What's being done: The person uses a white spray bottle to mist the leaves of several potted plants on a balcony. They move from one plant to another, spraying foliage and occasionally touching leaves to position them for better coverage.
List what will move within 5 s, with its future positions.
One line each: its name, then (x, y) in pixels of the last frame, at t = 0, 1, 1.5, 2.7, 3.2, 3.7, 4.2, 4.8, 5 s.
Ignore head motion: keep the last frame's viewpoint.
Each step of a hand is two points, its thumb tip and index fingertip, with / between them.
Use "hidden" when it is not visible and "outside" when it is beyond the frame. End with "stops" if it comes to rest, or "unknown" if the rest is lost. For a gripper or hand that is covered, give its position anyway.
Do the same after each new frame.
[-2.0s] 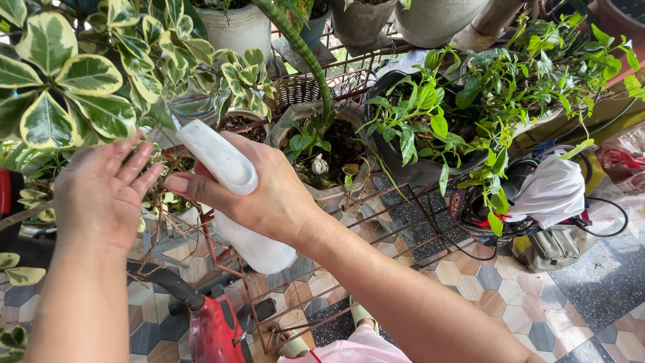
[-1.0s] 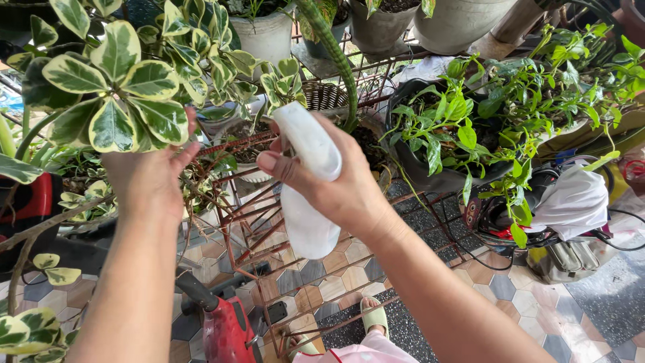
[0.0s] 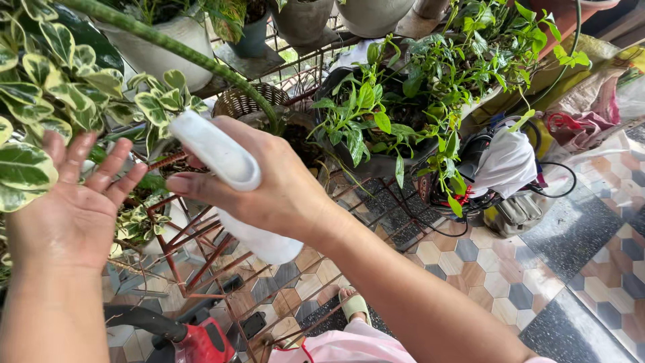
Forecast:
white spray bottle: (242, 194) (344, 166) (334, 159) (370, 183) (368, 183) (383, 185) (409, 176) (365, 187) (360, 189)
left hand: (36, 145)/(60, 142) (235, 69)/(185, 23) (225, 64)/(216, 50) (245, 85)/(230, 86) (269, 122)/(267, 121) (308, 123)/(306, 115) (340, 134)/(327, 114) (309, 146)/(301, 138) (307, 147)/(298, 138)
right hand: (178, 187)/(197, 151) (291, 150)/(302, 131) (278, 144)/(294, 132) (328, 160)/(346, 161) (327, 171)/(337, 161) (346, 168)/(358, 164) (372, 163)/(378, 154) (336, 185)/(339, 173) (330, 188)/(335, 178)

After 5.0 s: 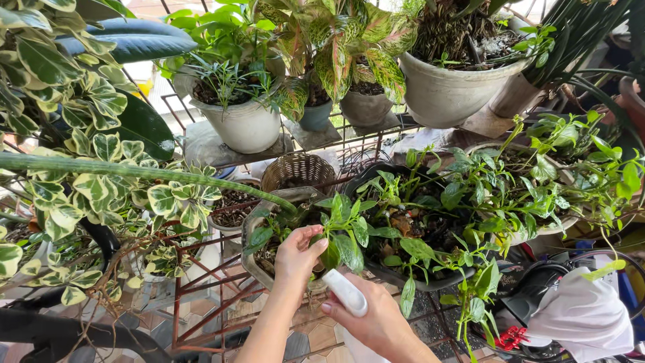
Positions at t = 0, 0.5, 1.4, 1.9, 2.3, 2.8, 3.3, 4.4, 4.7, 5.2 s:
white spray bottle: (357, 319) (358, 325) (409, 326) (455, 335) (459, 339) (480, 350) (494, 349) (605, 283) (616, 280) (608, 272)
left hand: (325, 243)/(320, 230) (304, 251)/(306, 235) (297, 245)/(298, 231) (359, 238)/(355, 224) (333, 232)/(331, 222) (333, 250)/(335, 253) (335, 241)/(344, 243) (502, 207)/(475, 198) (523, 195)/(503, 196) (520, 189)/(504, 188)
right hand: (323, 309)/(335, 296) (320, 311)/(332, 293) (375, 287)/(384, 287) (439, 283)/(440, 286) (428, 292)/(436, 294) (456, 300)/(463, 313) (463, 329)/(476, 316) (567, 251)/(564, 239) (579, 242)/(575, 233) (574, 234)/(570, 218)

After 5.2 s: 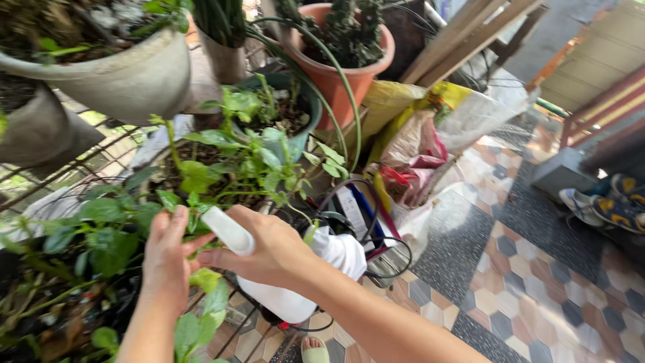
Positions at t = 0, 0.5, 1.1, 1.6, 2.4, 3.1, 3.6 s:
white spray bottle: (262, 272) (275, 269) (305, 259) (299, 240) (315, 174) (319, 184) (309, 194)
left hand: (179, 208)/(177, 208) (180, 214)/(185, 215) (156, 217)/(162, 219) (162, 209)/(167, 210) (182, 186)/(112, 180) (228, 167)/(220, 159) (227, 180)/(218, 168)
right hand: (202, 262)/(222, 226) (216, 258)/(237, 232) (254, 232)/(274, 227) (252, 211)/(272, 206) (274, 156)/(277, 126) (275, 167)/(278, 140) (267, 177)/(273, 157)

